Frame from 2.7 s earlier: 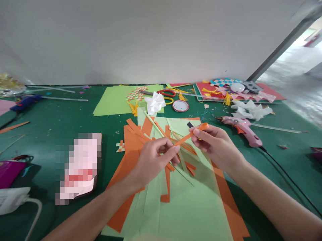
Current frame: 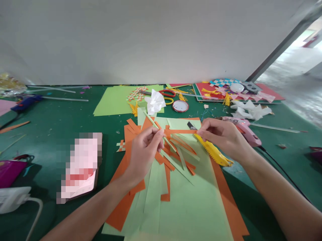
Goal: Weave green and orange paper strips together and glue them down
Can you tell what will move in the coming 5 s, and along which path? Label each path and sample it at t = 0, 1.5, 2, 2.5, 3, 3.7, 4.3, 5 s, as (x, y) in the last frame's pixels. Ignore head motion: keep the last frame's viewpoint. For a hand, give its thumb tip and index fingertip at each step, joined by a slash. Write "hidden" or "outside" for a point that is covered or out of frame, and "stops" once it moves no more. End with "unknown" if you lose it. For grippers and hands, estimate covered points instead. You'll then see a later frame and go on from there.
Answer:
folded orange paper strip: (181, 132) (183, 162) (180, 160) (180, 162) (178, 157) (192, 137) (183, 129) (181, 132)
left hand: (163, 130)/(163, 143) (187, 157)/(187, 172) (186, 152)/(192, 165) (185, 150)/(189, 165) (185, 147)/(188, 165) (183, 147)/(181, 160) (162, 129)/(165, 140) (158, 125)/(163, 131)
right hand: (197, 131)/(202, 137) (180, 147)/(183, 155) (183, 152)/(187, 159) (185, 147)/(186, 153) (188, 140)/(191, 145) (201, 125)/(207, 132) (198, 125)/(202, 133) (196, 135)/(202, 140)

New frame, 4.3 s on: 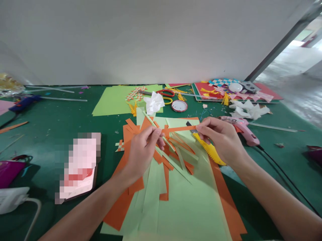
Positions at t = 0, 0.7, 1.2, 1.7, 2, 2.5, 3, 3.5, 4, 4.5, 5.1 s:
folded orange paper strip: (180, 129) (179, 132) (175, 138) (178, 138) stops
long orange paper strip: hidden hidden hidden hidden hidden hidden hidden hidden hidden (182, 142) (166, 157)
left hand: (161, 129)/(163, 140) (156, 125)/(162, 131) (142, 121)/(148, 125) (145, 121)/(151, 127) (153, 126)/(160, 132) (168, 141)/(172, 140) (138, 118)/(145, 118) (137, 119)/(143, 118) (140, 120)/(146, 120) (175, 148)/(175, 156) (176, 149)/(172, 160)
right hand: (196, 125)/(200, 133) (194, 135)/(200, 140) (182, 141)/(183, 142) (178, 148)/(175, 145) (178, 149)/(180, 149) (178, 157)/(187, 156) (179, 167)/(182, 169) (172, 168)/(175, 165) (171, 169)/(172, 173) (195, 140)/(197, 149) (282, 99)/(270, 116)

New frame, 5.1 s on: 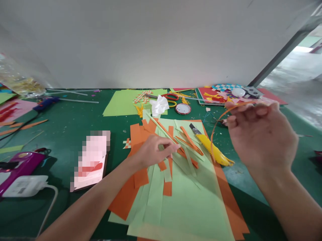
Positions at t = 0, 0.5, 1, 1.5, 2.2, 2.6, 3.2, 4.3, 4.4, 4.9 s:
long orange paper strip: (170, 153) (171, 157) (172, 148) (166, 133) (166, 133) (169, 137) (185, 146) (188, 154) (187, 154) (186, 157)
thin orange paper sliver: (217, 121) (211, 134) stops
left hand: (179, 145)/(175, 156) (181, 143)/(182, 148) (173, 134)/(174, 145) (165, 124)/(169, 128) (172, 131)/(167, 136) (174, 136)/(170, 145) (179, 152)/(177, 166) (187, 148)/(191, 164) (187, 148)/(187, 164) (189, 150)/(185, 168)
right hand: (274, 100)/(264, 114) (177, 163)/(179, 163) (177, 172)/(183, 175) (193, 143)/(199, 155) (181, 166)/(189, 172) (180, 164)/(174, 162) (183, 147)/(188, 148) (183, 152)/(193, 154) (181, 154)/(193, 155) (180, 159)/(192, 157)

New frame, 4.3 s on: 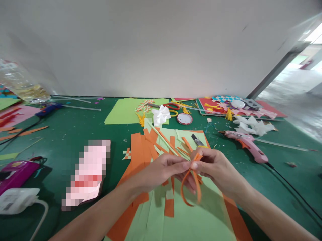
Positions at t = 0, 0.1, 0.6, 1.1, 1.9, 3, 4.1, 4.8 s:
long orange paper strip: (194, 169) (192, 169) (191, 173) (188, 177) (186, 173) (182, 171) (181, 171) (181, 167)
left hand: (192, 163)/(197, 180) (193, 163)/(193, 180) (194, 165)/(191, 185) (194, 163)/(193, 183) (193, 160)/(191, 177) (191, 159)/(190, 171) (190, 157)/(191, 170) (187, 153)/(188, 164)
right hand: (188, 167)/(198, 169) (186, 169)/(198, 170) (185, 175)/(197, 172) (183, 173)/(199, 172) (187, 166)/(198, 171) (188, 164)/(190, 165) (192, 161)/(191, 163) (194, 165)/(186, 143)

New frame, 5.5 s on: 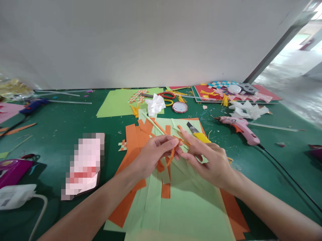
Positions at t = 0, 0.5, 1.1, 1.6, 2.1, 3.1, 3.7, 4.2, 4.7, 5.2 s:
long orange paper strip: (173, 154) (175, 155) (175, 156) (175, 157) (176, 158) (173, 159) (173, 160) (175, 159) (175, 160) (177, 158)
left hand: (179, 140)/(180, 149) (181, 142)/(181, 151) (181, 142)/(182, 149) (182, 143)/(184, 152) (184, 147)/(186, 156) (183, 145)/(184, 157) (183, 145)/(183, 158) (183, 146)/(182, 159) (183, 147)/(181, 159) (181, 142)/(184, 160)
right hand: (185, 152)/(180, 128) (186, 149)/(176, 130) (183, 155)/(178, 130) (188, 147)/(177, 137) (185, 147)/(182, 150) (186, 147)/(180, 147) (185, 148)/(182, 155) (185, 148)/(182, 157) (184, 149)/(180, 155) (185, 148)/(183, 155)

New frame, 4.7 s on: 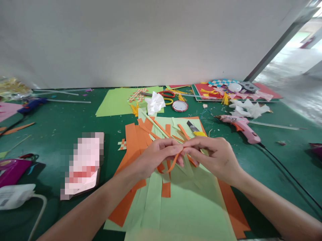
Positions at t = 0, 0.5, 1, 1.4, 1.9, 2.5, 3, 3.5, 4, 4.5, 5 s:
long orange paper strip: (175, 159) (177, 157) (179, 150) (183, 146) (184, 145) (185, 145) (184, 147) (184, 146) (184, 146) (187, 144) (189, 142)
left hand: (183, 146)/(181, 158) (181, 141)/(184, 160) (186, 151)/(180, 168) (185, 149)/(183, 164) (183, 148)/(186, 159) (183, 147)/(183, 162) (183, 151)/(177, 166) (182, 149)/(177, 167) (182, 150)/(179, 165) (183, 150)/(180, 165) (183, 152)/(183, 166)
right hand: (184, 149)/(181, 154) (185, 147)/(184, 154) (187, 146)/(187, 151) (188, 144)/(189, 149) (188, 143)/(189, 147) (189, 142)/(190, 147) (187, 144)/(188, 149) (185, 144)/(185, 147) (187, 143)/(187, 148) (192, 137)/(194, 141) (196, 133)/(199, 138)

